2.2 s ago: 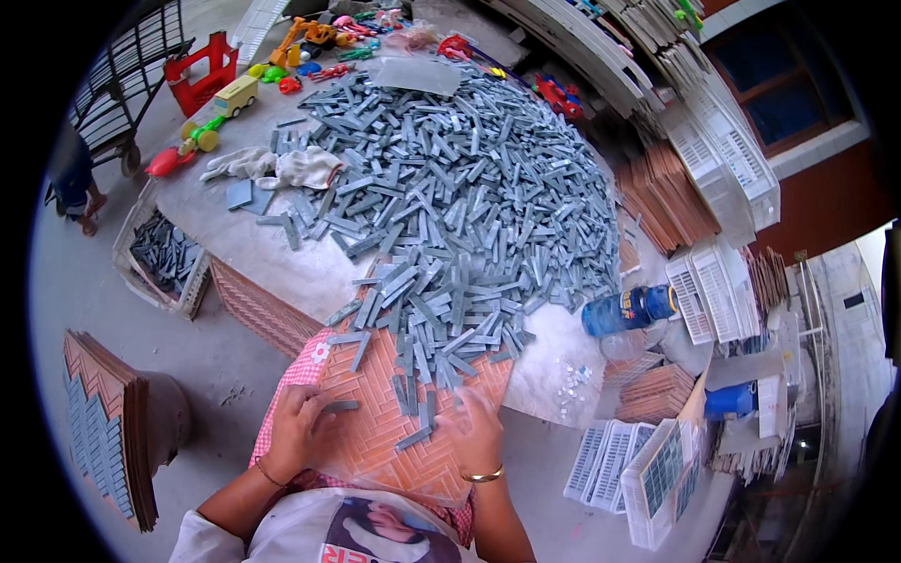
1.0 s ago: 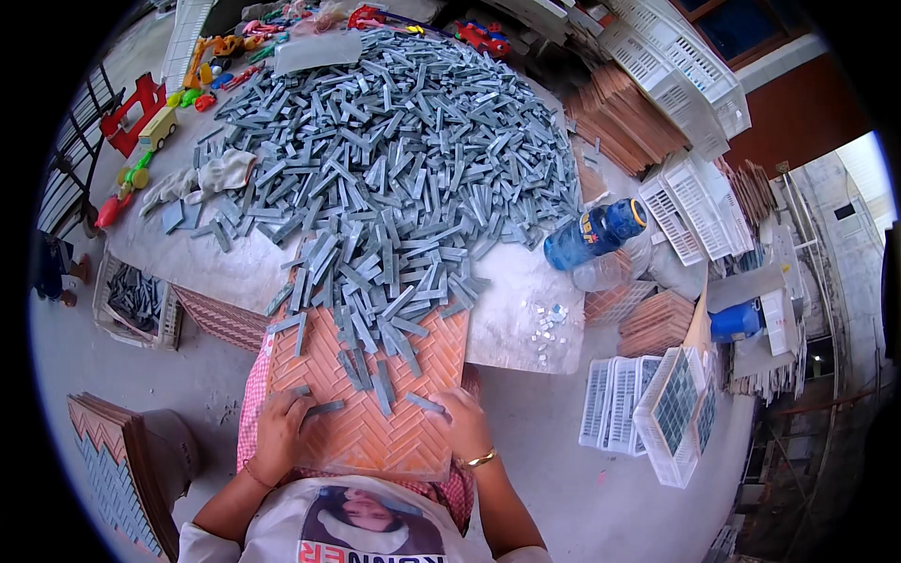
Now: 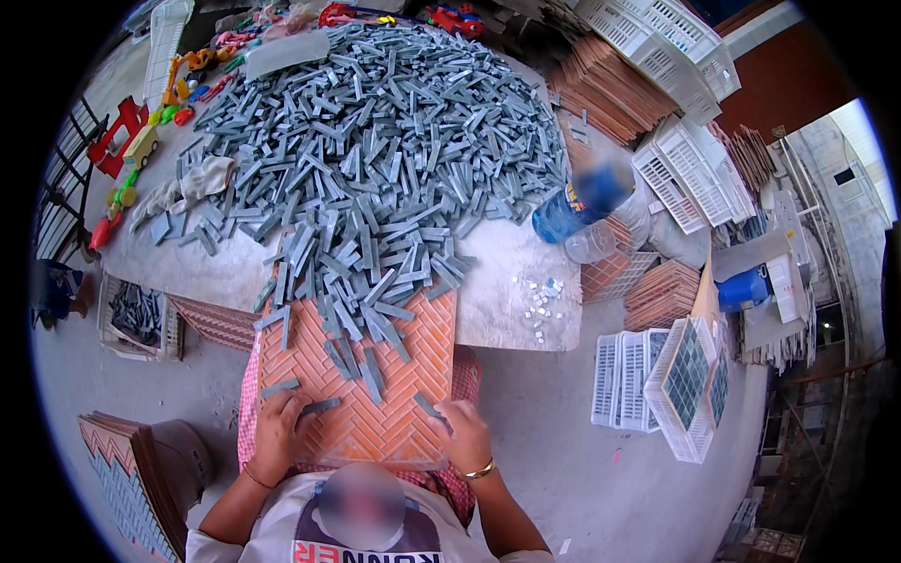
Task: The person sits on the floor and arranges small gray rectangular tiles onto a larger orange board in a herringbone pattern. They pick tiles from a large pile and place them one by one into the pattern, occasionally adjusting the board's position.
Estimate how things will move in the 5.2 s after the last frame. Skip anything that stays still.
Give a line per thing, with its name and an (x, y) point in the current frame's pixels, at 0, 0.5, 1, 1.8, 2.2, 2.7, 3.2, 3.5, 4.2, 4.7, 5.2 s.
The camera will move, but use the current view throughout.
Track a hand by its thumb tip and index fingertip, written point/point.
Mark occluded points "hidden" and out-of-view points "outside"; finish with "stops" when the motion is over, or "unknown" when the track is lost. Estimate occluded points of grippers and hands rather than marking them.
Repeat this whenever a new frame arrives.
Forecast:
gray rectangular tile: (428, 407) (428, 434) (427, 421) stops
gray rectangular tile: (321, 405) (321, 409) (320, 409) (390, 429) (390, 420) (394, 413) stops
gray rectangular tile: (373, 370) (373, 370) (373, 370) (373, 370) (373, 370) (373, 370) (373, 370) (369, 357) (356, 382) (373, 401) (398, 400)
gray rectangular tile: hidden hidden hidden hidden hidden hidden hidden hidden (381, 357) (434, 408) (425, 405)
left hand: (309, 419)/(307, 402) (308, 423)/(304, 407) (307, 420)/(305, 405) (377, 444)/(376, 428) (379, 436)/(373, 419) (386, 431)/(382, 407) (361, 397)/(356, 389) (390, 393)/(368, 370) (353, 400)/(345, 380) (366, 414)/(365, 395) (389, 418)/(388, 400)
right hand: (433, 419)/(440, 406) (435, 445)/(441, 433) (434, 431)/(439, 422) (441, 423)/(446, 417) (444, 423)/(447, 417) (441, 421)/(444, 415) (424, 384)/(430, 373) (400, 355)/(411, 336) (373, 374)/(392, 357) (439, 417)/(443, 403) (435, 415)/(435, 404)

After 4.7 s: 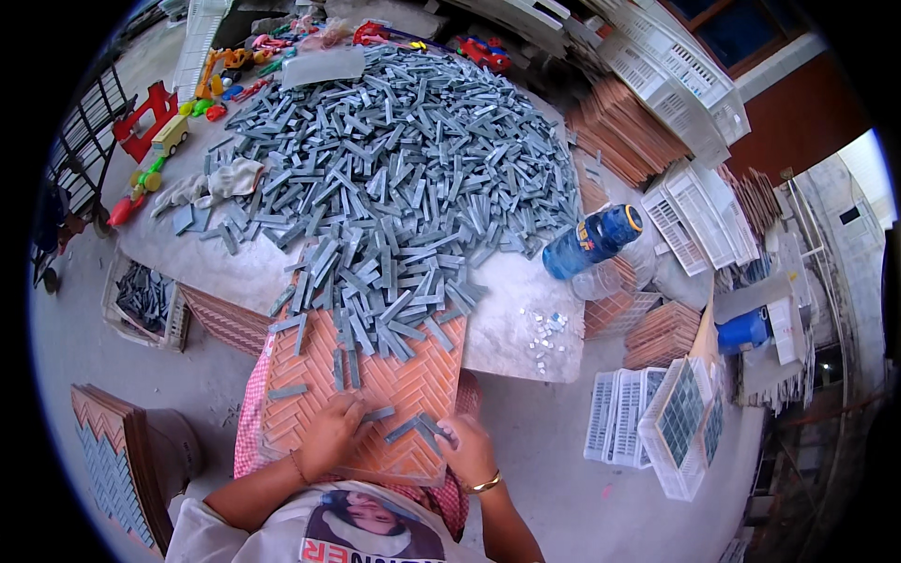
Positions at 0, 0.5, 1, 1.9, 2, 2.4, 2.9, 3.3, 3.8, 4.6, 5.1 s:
gray rectangular tile: (353, 369) (353, 369) (353, 369) (353, 369) (353, 369) (352, 362) (379, 404) (381, 402) (393, 410) hidden hidden
gray rectangular tile: (377, 414) (401, 415) (396, 420) (398, 421) (398, 421) (399, 422) (399, 422) (399, 422) hidden hidden hidden
gray rectangular tile: hidden hidden hidden hidden hidden (421, 347) (431, 415) (428, 412) hidden hidden hidden
left hand: (368, 425)/(369, 407) (390, 432)/(391, 414) (385, 420)/(390, 411) (389, 428)/(396, 411) (383, 416)/(384, 401) (358, 385)/(344, 369) (361, 416)/(362, 407) (368, 414)/(368, 409) (385, 422)/(387, 403) (395, 411)/(398, 392) (390, 343)/(401, 327)
right hand: (438, 435)/(443, 422) (434, 433)/(436, 422) (413, 415)/(406, 403) (402, 360)/(409, 346) (396, 356)/(406, 338) (415, 355)/(419, 345) (440, 425)/(441, 414) (438, 419)/(442, 413) (436, 419)/(441, 413) (428, 367)/(433, 358) (446, 394)/(447, 387)

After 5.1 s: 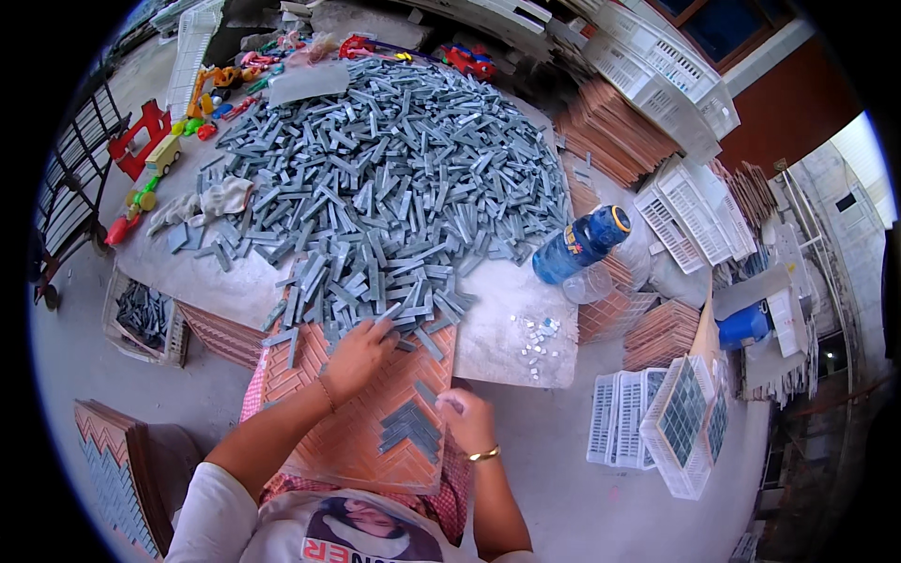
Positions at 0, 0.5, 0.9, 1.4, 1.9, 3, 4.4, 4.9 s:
gray rectangular tile: (427, 394) (430, 412) (426, 412) hidden hidden hidden hidden hidden
gray rectangular tile: (400, 343) (404, 368) (401, 398) hidden hidden hidden hidden hidden
left hand: (382, 354)/(392, 338) (391, 378)/(392, 364) (393, 413)/(391, 396) (386, 407)/(395, 393) (377, 419)/(391, 396) (348, 370)/(348, 342) (382, 407)/(395, 387) (371, 356)/(369, 333)
right hand: (440, 402)/(440, 396) (430, 422)/(439, 413) (428, 420)/(435, 410) (407, 399)/(403, 389) (419, 380)/(420, 373) (433, 410)/(436, 400) (431, 364)/(429, 353) (400, 334)/(414, 318)

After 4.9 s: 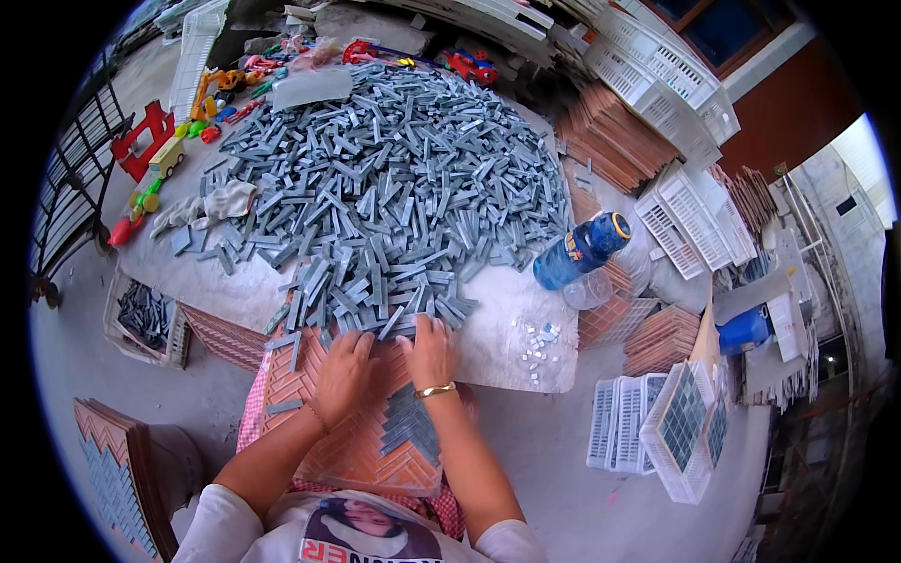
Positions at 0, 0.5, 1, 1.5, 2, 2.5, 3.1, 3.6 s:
gray rectangular tile: hidden (409, 351) (430, 377) (438, 388) (439, 393) (436, 402) (432, 409) (427, 406)
gray rectangular tile: hidden hidden (389, 378) (373, 379) (389, 381) (394, 383) (407, 376) hidden
left hand: (374, 361)/(372, 337) (384, 356)/(380, 341) (385, 372)/(395, 378) (375, 388)/(383, 380) (378, 393)/(381, 379) (382, 393)/(384, 376) (397, 393)/(404, 374) (416, 404)/(419, 391)
right hand: (402, 339)/(416, 323) (409, 363)/(421, 351) (439, 391)/(436, 388) (448, 400)/(446, 398) (447, 404)/(443, 404) (447, 415)/(441, 411) (446, 419)/(435, 416) (435, 425)/(440, 410)

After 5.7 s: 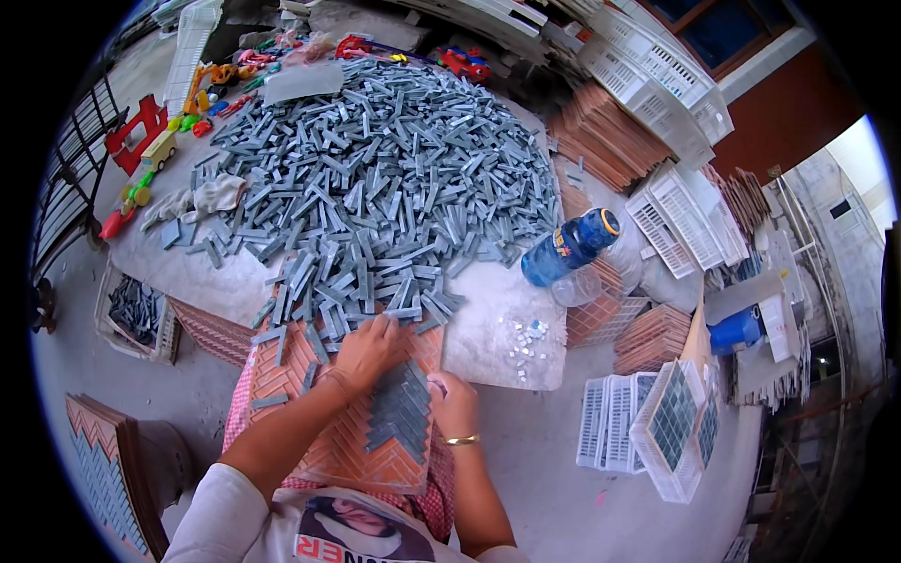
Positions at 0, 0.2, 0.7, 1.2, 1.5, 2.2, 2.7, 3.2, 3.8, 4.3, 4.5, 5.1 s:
gray rectangular tile: hidden hidden hidden (352, 351) (380, 364) (392, 361) (395, 359) (395, 359) hidden hidden hidden hidden
gray rectangular tile: hidden hidden hidden hidden hidden hidden hidden (427, 326) (425, 321) (448, 359) (437, 365) (435, 376)
left hand: (396, 350)/(393, 319) (399, 352)/(397, 325) (377, 319)/(375, 318) (366, 355)/(366, 347) (368, 373)/(363, 360) (380, 374)/(382, 360) (351, 378)/(354, 370) (334, 404)/(335, 397) (372, 351)/(374, 341) (372, 347)/(373, 329) (377, 358)/(377, 343) (372, 364)/(381, 350)
right hand: (430, 383)/(431, 375) (423, 380)/(426, 370) (430, 372)/(433, 362) (397, 329)/(395, 324) (412, 368)/(415, 355) (447, 395)/(448, 388) (419, 331)/(422, 322) (426, 369)/(429, 357) (420, 336)/(433, 327) (445, 371)/(449, 363) (435, 380)/(439, 370) (434, 391)/(438, 382)

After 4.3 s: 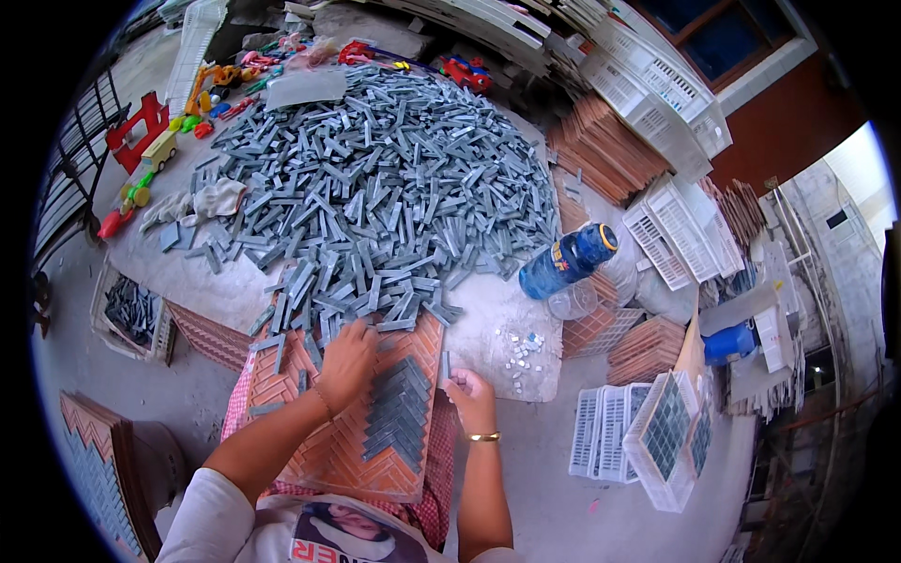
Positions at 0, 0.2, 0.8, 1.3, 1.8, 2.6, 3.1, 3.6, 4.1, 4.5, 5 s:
gray rectangular tile: (445, 369) (433, 375) (432, 385) (435, 390) (435, 393) (407, 409) (405, 408) (439, 380) (433, 370) hidden hidden
left hand: (370, 355)/(371, 338) (375, 367)/(375, 351) (369, 373)/(379, 359) (368, 371)/(375, 359) (370, 373)/(381, 356) (387, 403)/(397, 394) (390, 410)/(396, 405) (355, 395)/(363, 381) (301, 399)/(308, 390) (294, 397)/(302, 392) (288, 402)/(289, 396)
right hand: (442, 381)/(445, 373) (432, 390)/(436, 379) (431, 400)/(435, 392) (433, 406)/(436, 397) (432, 409)/(434, 399) (417, 421)/(426, 399) (414, 421)/(417, 405) (429, 384)/(437, 374) (431, 367)/(431, 359) (422, 381)/(430, 379) (420, 372)/(434, 376)

